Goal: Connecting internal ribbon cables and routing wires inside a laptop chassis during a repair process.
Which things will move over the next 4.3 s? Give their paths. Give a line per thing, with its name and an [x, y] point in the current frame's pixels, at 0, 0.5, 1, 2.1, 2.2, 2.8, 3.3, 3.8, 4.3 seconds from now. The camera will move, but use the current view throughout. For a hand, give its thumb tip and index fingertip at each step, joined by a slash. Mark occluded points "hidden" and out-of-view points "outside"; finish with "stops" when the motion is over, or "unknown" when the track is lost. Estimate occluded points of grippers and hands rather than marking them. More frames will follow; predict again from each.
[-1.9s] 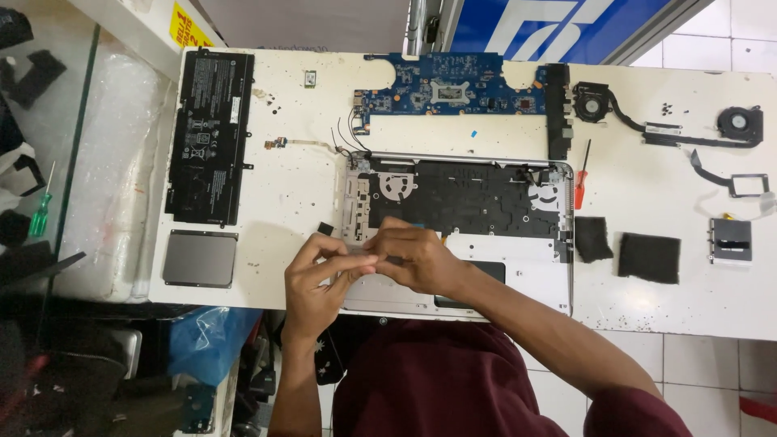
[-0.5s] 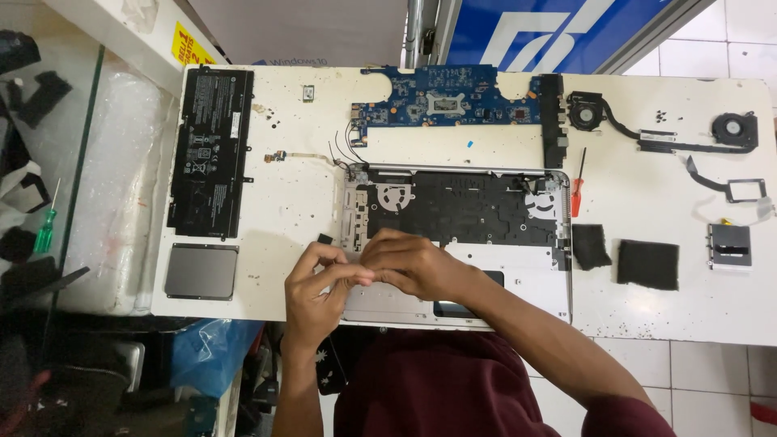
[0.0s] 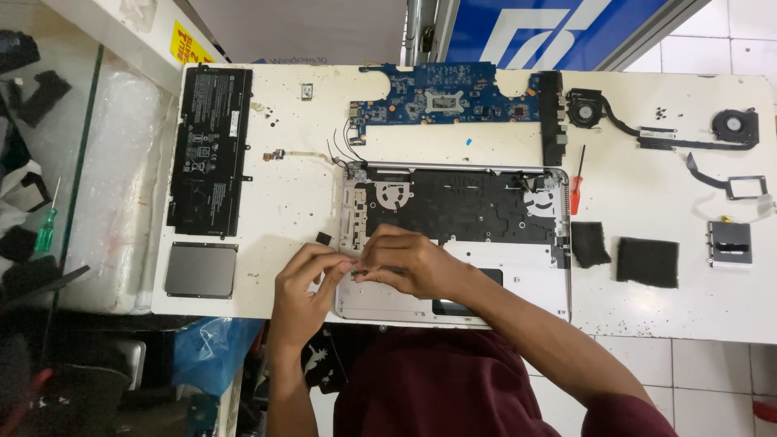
left hand: [349, 261]/[355, 263] [358, 270]/[358, 268] [360, 272]/[359, 263] [369, 264]/[365, 265] [368, 266]/[363, 266] [357, 271]/[355, 269] [357, 269]/[355, 269] [328, 278]/[336, 273] [338, 273]/[331, 259]
right hand: [356, 280]/[364, 278] [358, 277]/[357, 272] [359, 274]/[371, 277] [388, 225]/[400, 221] [391, 222]/[403, 215] [389, 221]/[397, 214] [386, 226]/[392, 219] [381, 228]/[387, 220] [354, 272]/[358, 264]

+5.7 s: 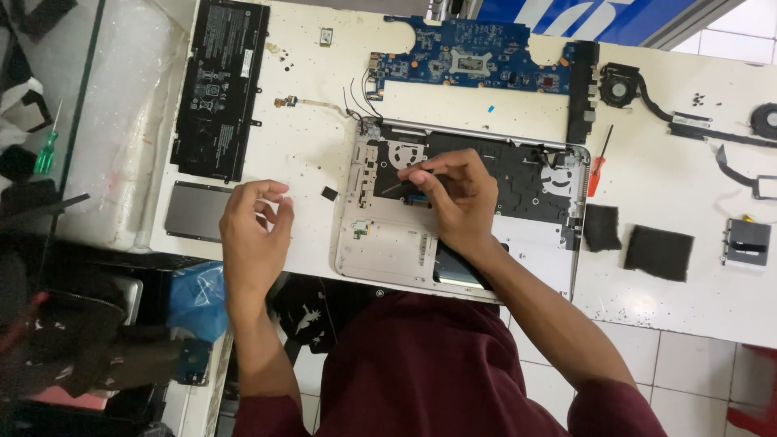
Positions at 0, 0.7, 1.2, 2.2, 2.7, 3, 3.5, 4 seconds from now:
small black precision screwdriver: [410, 180] [414, 175] [414, 182] [404, 193] [408, 192] [411, 196] [372, 204] hidden
left hand: [285, 205]/[283, 193] [315, 166]/[315, 166] [369, 184]/[380, 182] [370, 191]/[378, 191] [377, 192]/[380, 192] [381, 207]/[381, 203] [360, 215]/[361, 214] [350, 223]/[357, 223]
right hand: [411, 172]/[424, 163] [408, 175]/[421, 163] [439, 180]/[450, 175] [414, 196]/[419, 193] [422, 185]/[430, 175] [407, 197]/[430, 179] [370, 204]/[375, 195] [358, 217]/[362, 209]

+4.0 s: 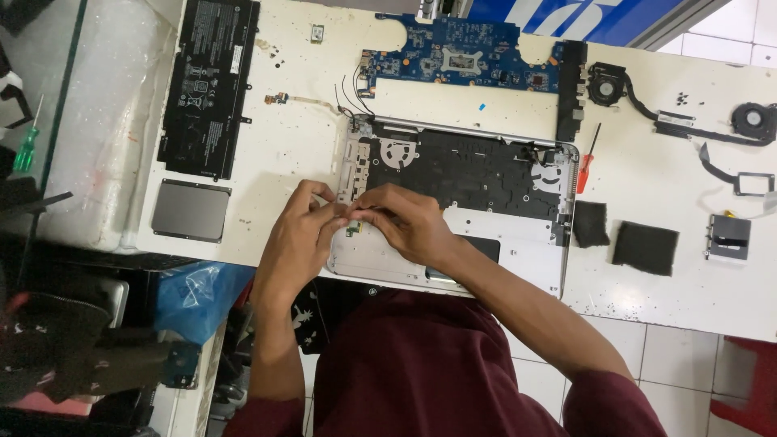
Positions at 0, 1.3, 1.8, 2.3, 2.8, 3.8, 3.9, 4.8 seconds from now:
left hand: [345, 220]/[352, 220] [333, 227]/[337, 223] [337, 230]/[336, 223] [348, 230]/[337, 227] stops
right hand: [353, 213]/[358, 205] [332, 225]/[331, 228] [328, 227]/[333, 230] [325, 229]/[317, 225] [329, 228]/[320, 223] [330, 228]/[337, 226] [331, 226]/[331, 227] [331, 231]/[323, 229]

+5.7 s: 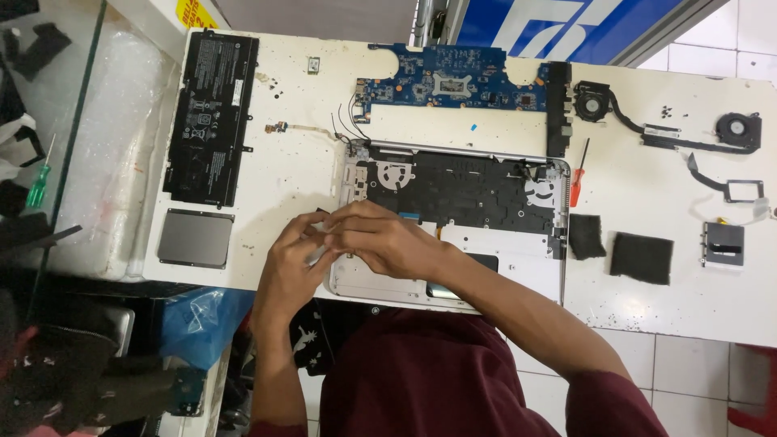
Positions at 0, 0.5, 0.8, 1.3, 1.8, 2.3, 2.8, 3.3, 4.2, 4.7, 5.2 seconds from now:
left hand: [339, 247]/[337, 246] [340, 246]/[339, 249] [341, 249]/[338, 252] [340, 251]/[341, 251] [341, 249]/[340, 254] [346, 249]/[340, 248] [350, 247]/[347, 246] [350, 250]/[351, 246] [354, 248]/[355, 244] [357, 248]/[357, 244] [361, 246]/[357, 243]
right hand: [332, 252]/[332, 255] [325, 254]/[326, 249] [325, 251]/[335, 248] [330, 252]/[334, 252] [334, 251]/[348, 252] [336, 260]/[331, 240] [365, 196]/[362, 186] [371, 190]/[367, 181] [377, 183]/[369, 180] [381, 181]/[370, 178] [380, 179]/[375, 178]

